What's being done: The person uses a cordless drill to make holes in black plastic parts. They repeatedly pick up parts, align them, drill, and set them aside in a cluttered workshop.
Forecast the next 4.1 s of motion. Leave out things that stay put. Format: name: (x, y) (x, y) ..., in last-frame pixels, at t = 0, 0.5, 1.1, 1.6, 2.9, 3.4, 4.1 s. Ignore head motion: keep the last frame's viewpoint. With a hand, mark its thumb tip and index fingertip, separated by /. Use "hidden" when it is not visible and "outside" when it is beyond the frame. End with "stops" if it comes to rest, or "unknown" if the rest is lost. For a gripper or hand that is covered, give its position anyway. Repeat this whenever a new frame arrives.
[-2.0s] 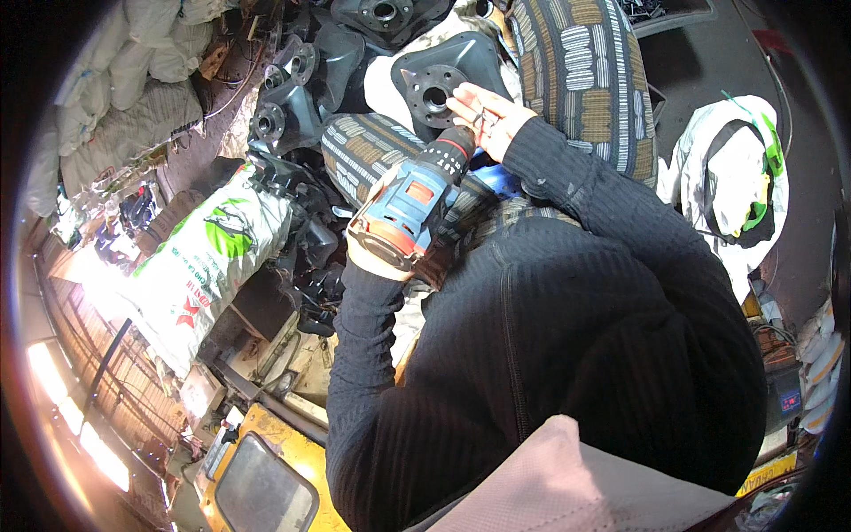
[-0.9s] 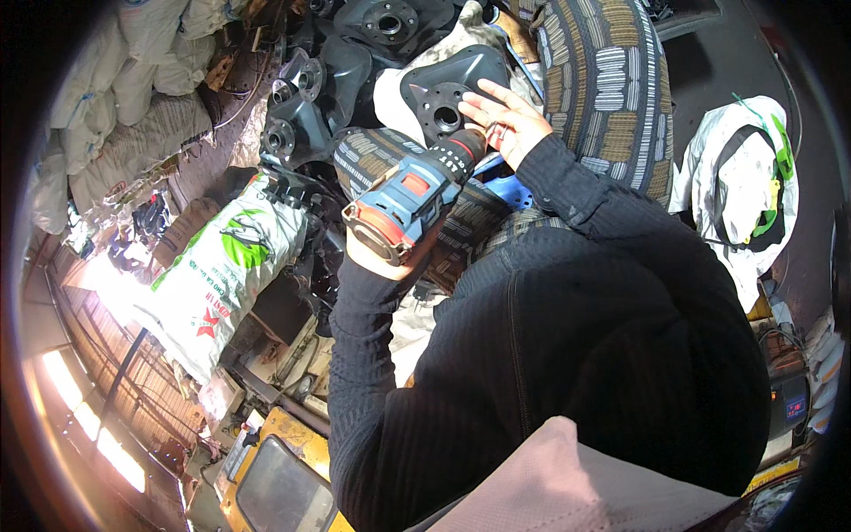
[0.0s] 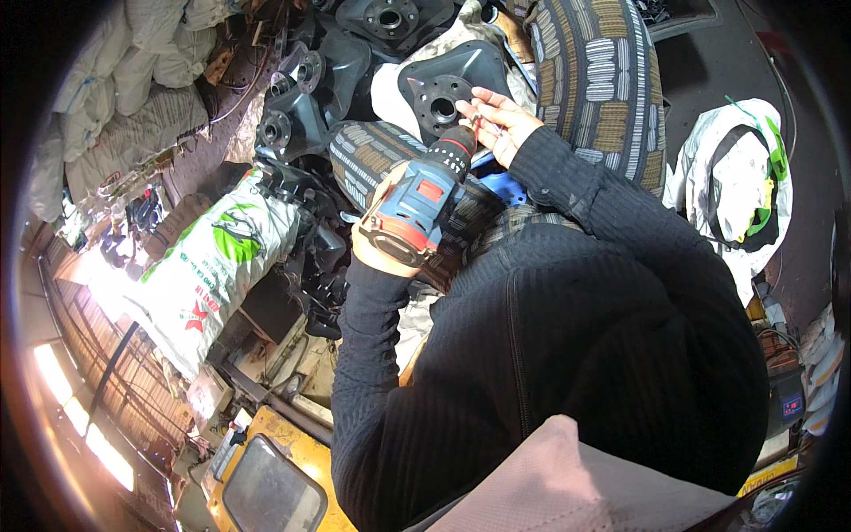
blue and red cordless drill: (419, 202) (393, 185) (390, 136) (395, 139) (416, 222) (389, 228) (374, 193)
left hand: (436, 215)/(431, 186) (417, 200)/(415, 172) (391, 166)/(381, 130) (394, 153)/(400, 123) (436, 237)/(436, 214) (418, 244)/(414, 220) (390, 212)/(384, 189)
right hand: (483, 108)/(474, 93) (491, 102)/(476, 91) (474, 108)/(473, 107) (473, 114)/(474, 114) (490, 106)/(475, 94) (470, 125)/(462, 135) (431, 125)/(416, 131)

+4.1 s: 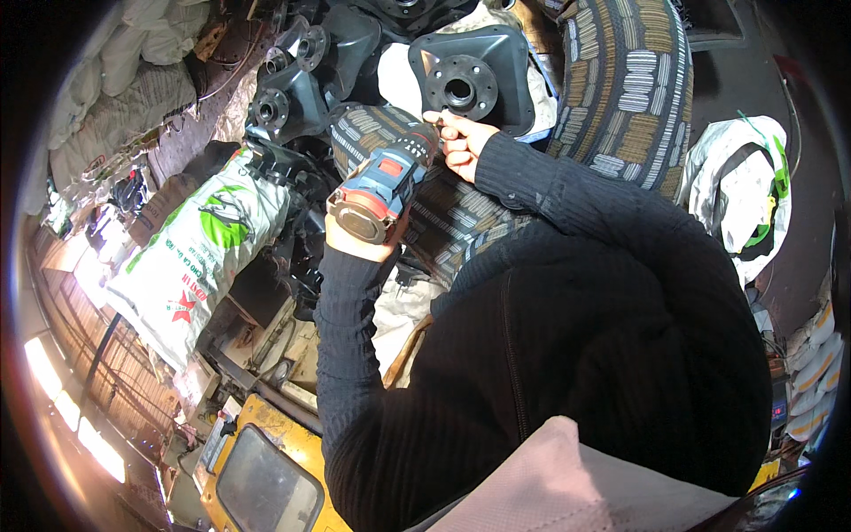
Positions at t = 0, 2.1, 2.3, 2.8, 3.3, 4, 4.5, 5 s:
blue and red cordless drill: (383, 184) outside (654, 1) (717, 32) hidden hidden hidden hidden
dark gray plastic bin: hidden outside outside (701, 9) hidden hidden hidden hidden
left hand: (400, 204)/(393, 179) outside outside (315, 105)/(297, 90) (333, 182)/(324, 176) (335, 183)/(326, 175) (339, 175)/(329, 166) (480, 81)/(447, 51)
right hand: (445, 112)/(427, 118) (672, 56)/(669, 58) (651, 21)/(648, 29) (705, 62)/(697, 59) unknown

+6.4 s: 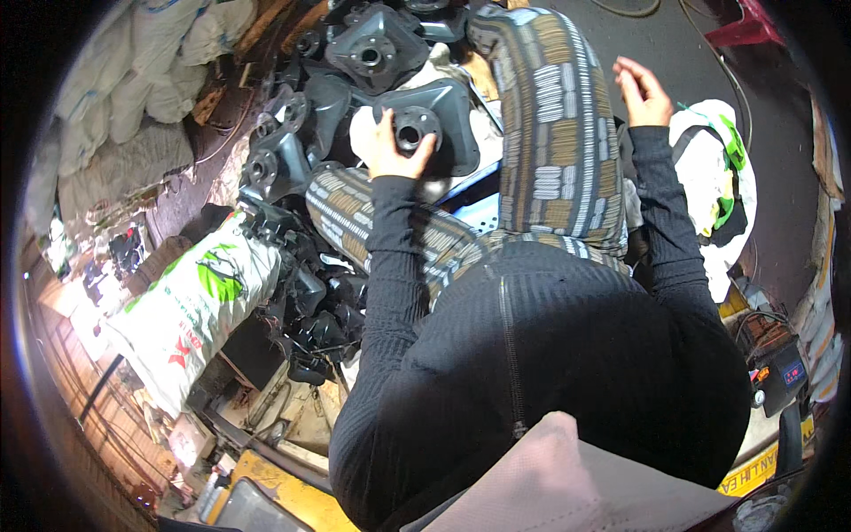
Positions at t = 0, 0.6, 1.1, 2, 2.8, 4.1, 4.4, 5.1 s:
black plastic horn part: (423, 130) (288, 236) hidden hidden hidden hidden hidden hidden
blue plastic stool with white cloth cover: (432, 149) (423, 127) (419, 130) hidden hidden hidden hidden hidden
left hand: (428, 134)/(386, 110) (272, 260)/(275, 264) (335, 254)/(346, 258) (354, 212)/(326, 217) (380, 126)/(365, 95) (434, 29)/outside unknown
right hand: (621, 79)/(619, 65) (449, 96)/(465, 75) (440, 50)/(434, 60) unknown

